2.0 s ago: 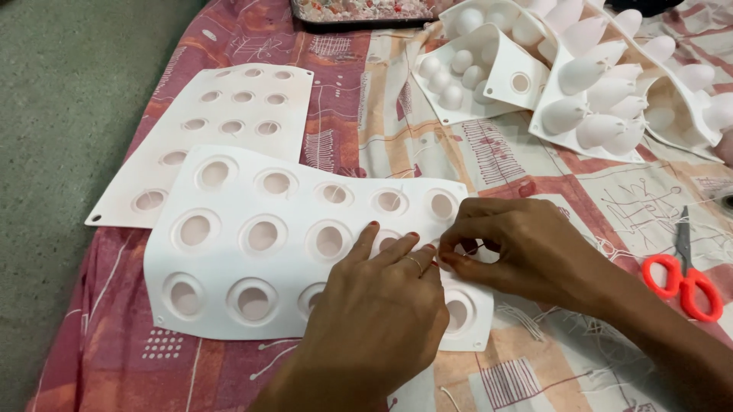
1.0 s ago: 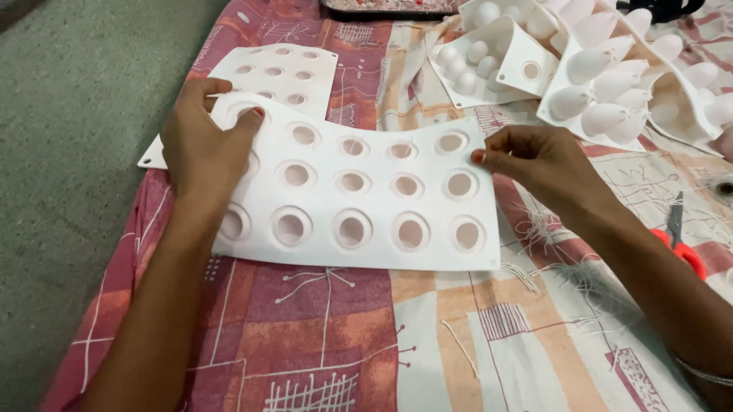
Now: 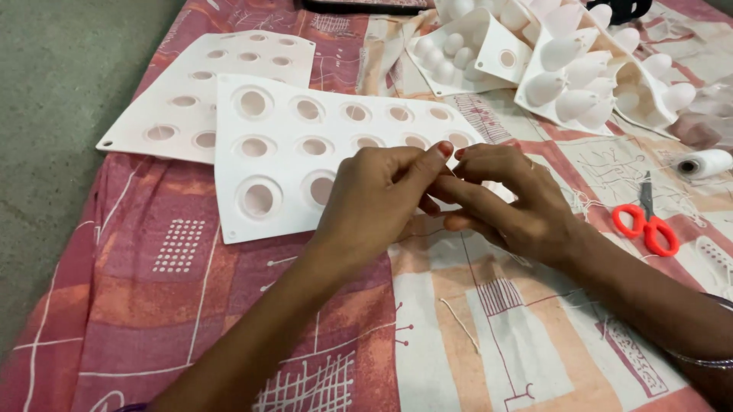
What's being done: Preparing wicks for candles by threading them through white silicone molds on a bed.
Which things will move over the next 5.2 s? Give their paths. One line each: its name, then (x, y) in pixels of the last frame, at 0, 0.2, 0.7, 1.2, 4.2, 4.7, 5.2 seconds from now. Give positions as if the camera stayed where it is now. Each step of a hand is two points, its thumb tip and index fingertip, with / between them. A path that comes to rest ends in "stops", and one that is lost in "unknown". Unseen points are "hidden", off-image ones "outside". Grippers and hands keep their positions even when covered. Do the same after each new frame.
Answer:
long metal needle: hidden (430, 161) (414, 127) (420, 131) (445, 139) (443, 140) (444, 145)
left hand: (443, 151)/(446, 182) (423, 153)/(435, 161) (408, 138)/(425, 150) (412, 146)/(432, 154) (434, 149)/(448, 159) (433, 150)/(447, 161) (436, 159)/(449, 167)
right hand: (443, 222)/(444, 177) (428, 227)/(425, 185) (593, 122)/(590, 107) (635, 198)/(633, 181) unknown

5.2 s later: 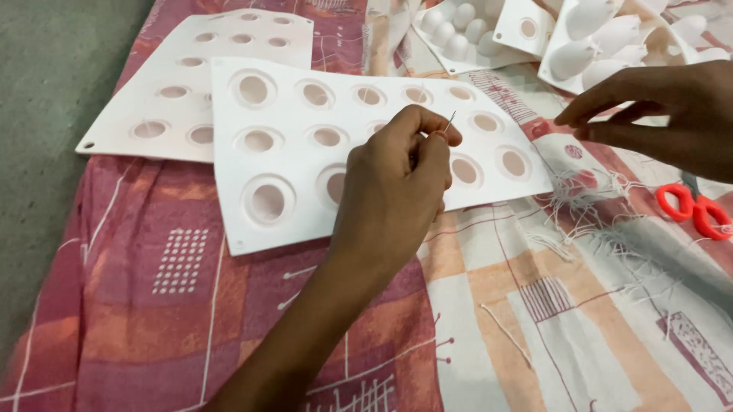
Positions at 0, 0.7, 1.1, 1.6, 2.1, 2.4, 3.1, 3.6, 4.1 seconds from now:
white silicone mold with fifteen egg-shaped cavities: (374, 140) (374, 140) (369, 140) (344, 107) stops
long metal needle: (448, 125) (473, 173) (450, 168) (424, 163) hidden hidden hidden hidden hidden
short white wick string: hidden hidden hidden hidden (514, 195) (497, 234) (437, 182) (433, 164) (432, 154)
left hand: (440, 141)/(454, 149) (456, 191)/(456, 180) (437, 227)/(450, 207) (418, 168)/(418, 164) (457, 184)/(447, 193) (487, 221)/(466, 221) (429, 167)/(423, 181) (416, 144)/(414, 157) (418, 132)/(404, 152)
right hand: (590, 125)/(573, 117) (566, 195)/(547, 183) (573, 158)/(556, 129) (538, 174)/(534, 167) (529, 195)/(519, 184) (497, 231)/(489, 215) (549, 193)/(542, 175) (536, 131)/(519, 113) (431, 148)/(421, 136)

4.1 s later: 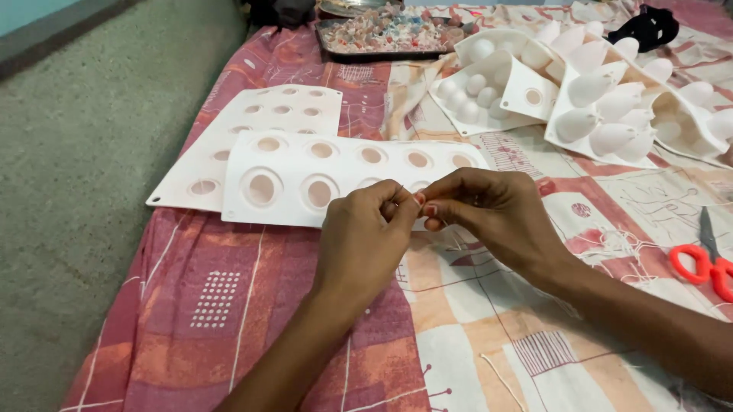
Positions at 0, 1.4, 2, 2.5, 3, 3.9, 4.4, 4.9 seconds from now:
short white wick string: (432, 213) (453, 214) (454, 227) (447, 230) (453, 225) (458, 214) (461, 215) (459, 226)
left hand: (416, 197)/(408, 211) (419, 211)/(417, 205) (424, 210)/(423, 205) (425, 207)/(423, 206) (425, 203)/(424, 200) (428, 192)/(430, 188) (428, 193)/(431, 188) (425, 202)/(430, 199)
right hand: (432, 208)/(424, 198) (447, 186)/(435, 190) (441, 195)/(428, 200) (438, 198)/(426, 201) (448, 190)/(435, 200) (452, 187)/(437, 192) (450, 190)/(438, 187) (445, 202)/(431, 205)

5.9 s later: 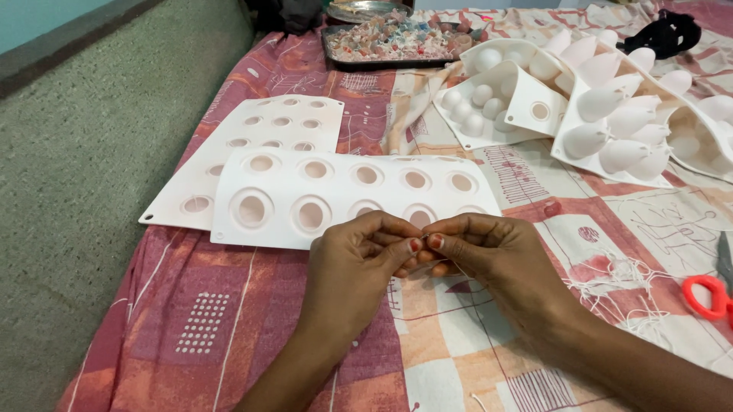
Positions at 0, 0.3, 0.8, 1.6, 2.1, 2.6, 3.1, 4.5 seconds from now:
long metal needle: hidden hidden hidden (419, 240) (421, 233) (422, 228) (435, 205) hidden
short white wick string: (454, 264) (451, 264) (434, 258) (431, 265) (436, 260) (433, 256) (451, 208) (512, 153)
left hand: (414, 242)/(420, 237) (414, 243)/(420, 240) (417, 249)/(419, 245) (417, 244)/(415, 238) (416, 240)/(414, 237) (416, 239)/(413, 235) (410, 232)/(411, 233) (677, 225)/(604, 172)
right hand: (436, 241)/(422, 241) (437, 240)/(423, 241) (435, 243)/(422, 240) (428, 242)/(420, 236) (431, 232)/(424, 233) (435, 228)/(426, 227) (472, 187)/(465, 187) (526, 133)/(519, 132)

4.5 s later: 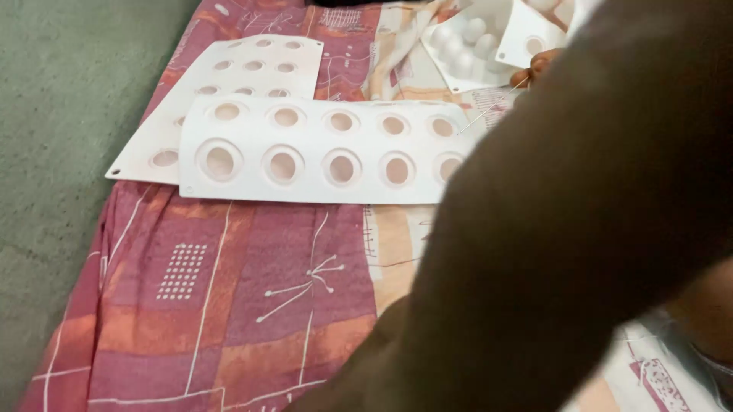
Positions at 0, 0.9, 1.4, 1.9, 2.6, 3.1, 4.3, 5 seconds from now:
white silicone mold with fifteen egg-shaped cavities: (338, 144) (338, 144) (338, 144) (338, 144) (324, 174) (340, 215) (313, 217) (312, 225)
long metal needle: hidden hidden hidden hidden (588, 86) (601, 82) (582, 81) (537, 222)
short white wick string: (504, 101) hidden hidden (502, 152) (560, 98) (576, 94) (551, 96) (603, 217)
right hand: (521, 77)/(514, 75) (534, 244)/(528, 241) (514, 172)/(505, 170) (536, 124)/(535, 122) (604, 68)/(602, 64) (621, 69)/(617, 65) (602, 64)/(595, 66) (637, 184)/(639, 179)

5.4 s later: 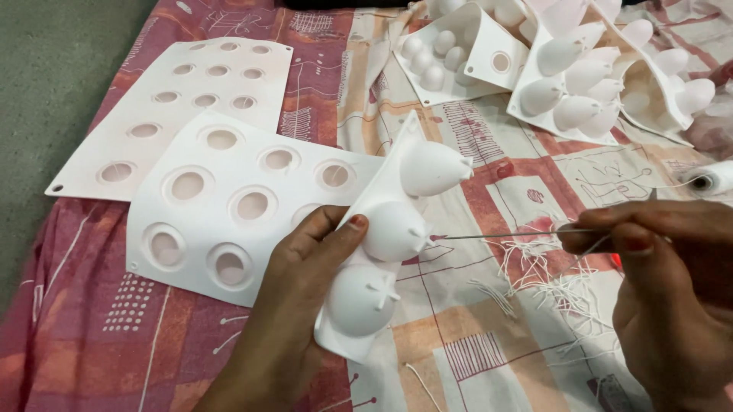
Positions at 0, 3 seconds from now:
white silicone mold with fifteen egg-shaped cavities: (298, 219) (371, 215)

